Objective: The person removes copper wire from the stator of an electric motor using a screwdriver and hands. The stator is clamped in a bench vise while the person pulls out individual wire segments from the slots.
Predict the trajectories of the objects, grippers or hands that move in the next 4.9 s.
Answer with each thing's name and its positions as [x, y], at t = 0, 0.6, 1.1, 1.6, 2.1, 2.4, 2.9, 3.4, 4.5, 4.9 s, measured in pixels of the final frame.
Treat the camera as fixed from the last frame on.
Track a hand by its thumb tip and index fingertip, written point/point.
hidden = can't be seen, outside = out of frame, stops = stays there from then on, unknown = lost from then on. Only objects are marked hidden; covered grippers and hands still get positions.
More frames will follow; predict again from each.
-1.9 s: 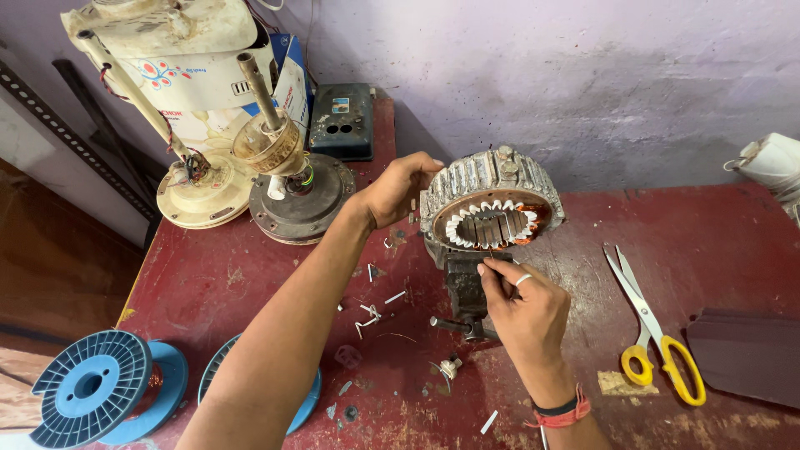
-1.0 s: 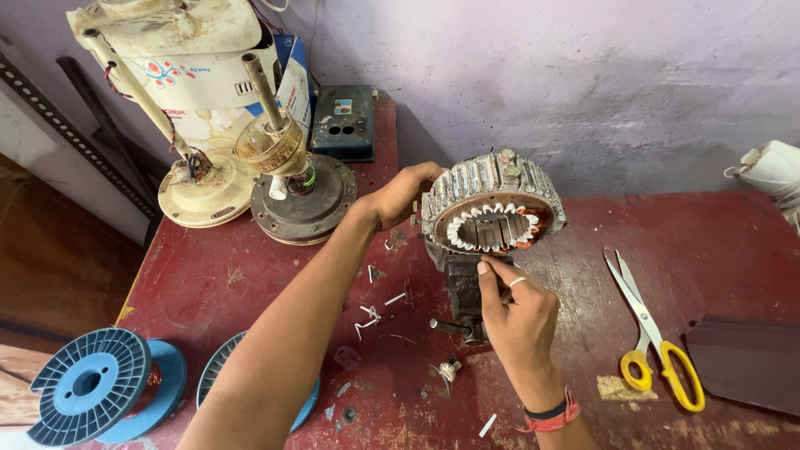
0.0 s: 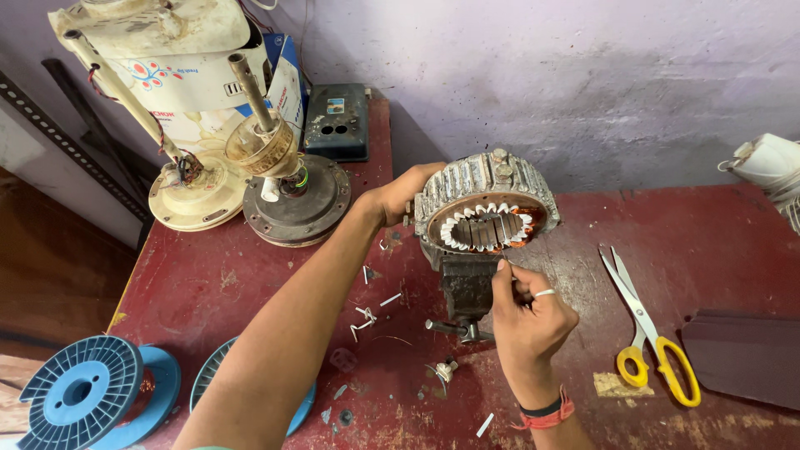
thin copper wire strand: [502, 252] [503, 262] [508, 270] [502, 269] [503, 272] [500, 273] [497, 277] [497, 265] stops
left hand: [450, 170]/[468, 182] [452, 176]/[468, 180] [450, 196]/[461, 187] [449, 268]/[444, 202] [479, 262]/[474, 222] [473, 263]/[471, 226] [471, 263]/[469, 223] [472, 260]/[470, 220] [475, 259]/[472, 219] [477, 256]/[474, 213]
right hand: [504, 264]/[507, 267] [500, 277]/[501, 286] [507, 289]/[509, 297] [506, 289]/[508, 295] [507, 291]/[510, 302] [502, 301]/[506, 312] [492, 313]/[501, 305] [510, 258]/[496, 211] [489, 248]/[487, 216] [503, 253]/[492, 220]

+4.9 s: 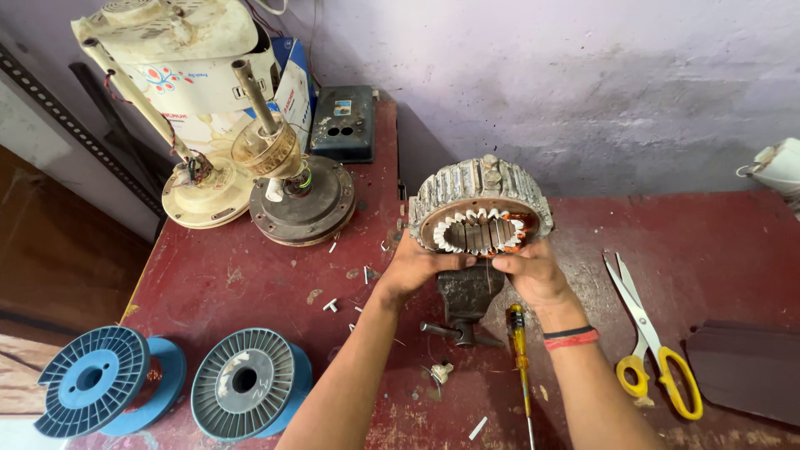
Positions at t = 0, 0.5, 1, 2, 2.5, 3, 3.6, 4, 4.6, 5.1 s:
thin copper wire strand: [488, 275] [488, 275] [504, 277] [506, 293] [504, 304] [501, 304] [494, 302] [497, 322] [512, 294] [506, 287]
left hand: [471, 264]/[470, 221] [450, 267]/[426, 259] [507, 297]/[503, 295] [504, 319]/[509, 309] [496, 344]/[506, 333] [501, 373]/[510, 361] [492, 382]/[500, 370] [483, 428]/[495, 417] [521, 321]/[505, 316] [471, 343]/[453, 319]

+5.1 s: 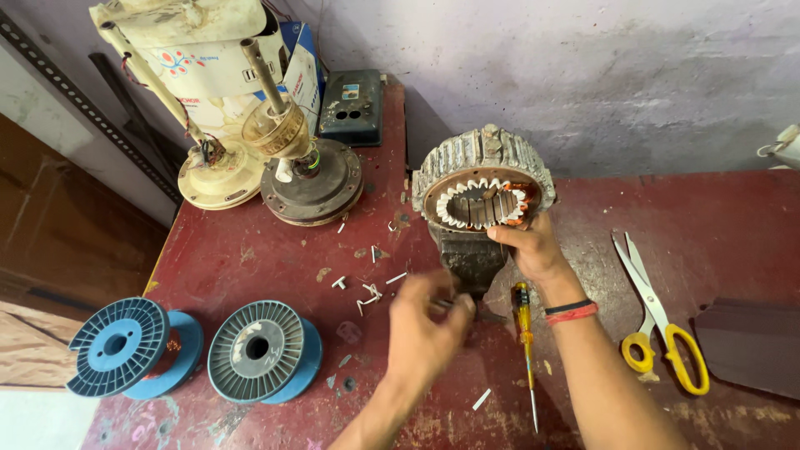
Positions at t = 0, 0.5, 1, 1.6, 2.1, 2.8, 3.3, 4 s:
left hand: [464, 303]/[449, 283] [472, 227]/[446, 204] [470, 227]/[444, 204] [470, 227]/[444, 203] [471, 228]/[443, 203] [471, 242]/[431, 216] [520, 279]/[520, 273] [485, 335]/[466, 306]

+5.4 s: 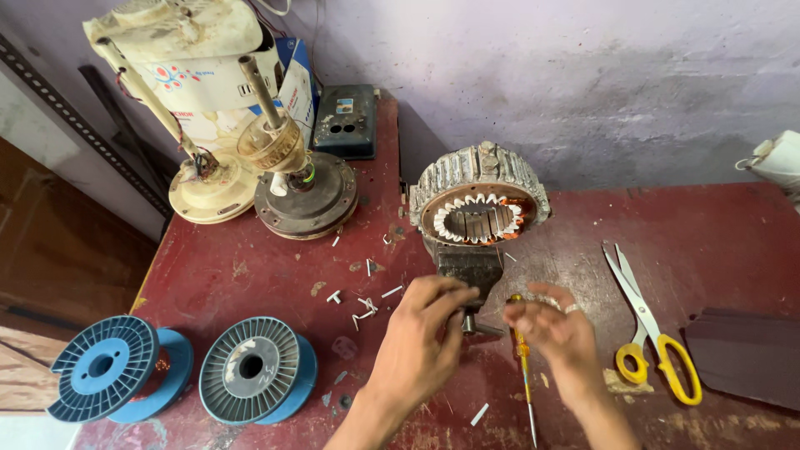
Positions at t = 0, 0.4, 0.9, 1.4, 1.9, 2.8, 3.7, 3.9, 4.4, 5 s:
thin copper wire strand: hidden hidden [506, 281] [477, 222] [484, 254] [463, 219] [472, 243] [468, 227] [481, 255] [476, 228]
left hand: [457, 317]/[472, 291] [498, 286]/[502, 262] [499, 275]/[497, 258] [388, 230]/[394, 221] [400, 140]/[458, 171] [412, 138]/[462, 190] [437, 145]/[465, 181] [439, 147]/[461, 181] [442, 155]/[469, 188] [435, 153]/[459, 180]
right hand: [522, 320]/[529, 286] [506, 359]/[520, 344] [516, 295]/[517, 282] [483, 232]/[492, 223] [494, 272]/[491, 255] [472, 231]/[471, 217] [474, 255]/[480, 254] [476, 239]/[480, 237] [480, 278]/[487, 268] [477, 242]/[481, 229]

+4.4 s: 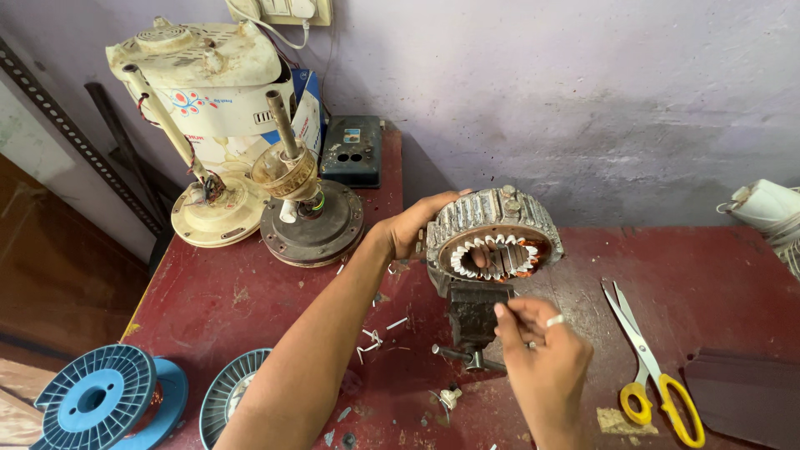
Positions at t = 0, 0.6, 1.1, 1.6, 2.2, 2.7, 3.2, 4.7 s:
thin copper wire strand: [502, 290] [497, 263] [493, 267] [500, 283] [502, 280] [504, 284] [510, 293] hidden
left hand: [464, 191]/[487, 223] [457, 189]/[477, 215] [454, 193]/[472, 214] [452, 192]/[470, 211] [466, 211]/[474, 221] [471, 210]/[480, 216] [465, 216]/[467, 219] [450, 224]/[461, 220]
right hand: [503, 313]/[509, 303] [500, 277]/[503, 264] [496, 285]/[504, 269] [500, 300]/[504, 290] [504, 297]/[510, 284] [505, 305]/[511, 292] [508, 318]/[515, 308] [492, 278]/[498, 242]

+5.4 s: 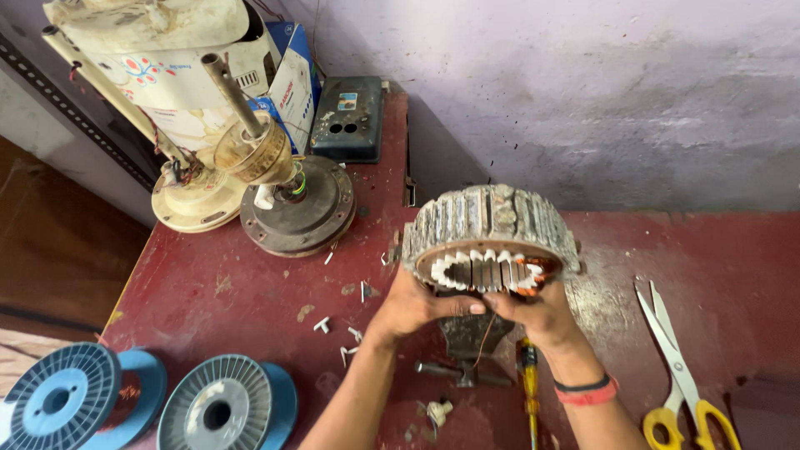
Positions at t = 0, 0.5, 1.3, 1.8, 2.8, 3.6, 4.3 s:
thin copper wire strand: [484, 337] [484, 337] hidden hidden [495, 363] [486, 379] outside
left hand: [477, 314]/[474, 254] [469, 310]/[461, 254] [459, 338]/[446, 280] [451, 335]/[440, 271] [459, 326]/[458, 265] [461, 320]/[464, 281] [466, 333]/[462, 277]
right hand: [492, 304]/[490, 258] [486, 306]/[484, 260] [486, 341]/[481, 291] [562, 391]/[582, 330] [509, 378]/[500, 360] [495, 396]/[471, 363] outside

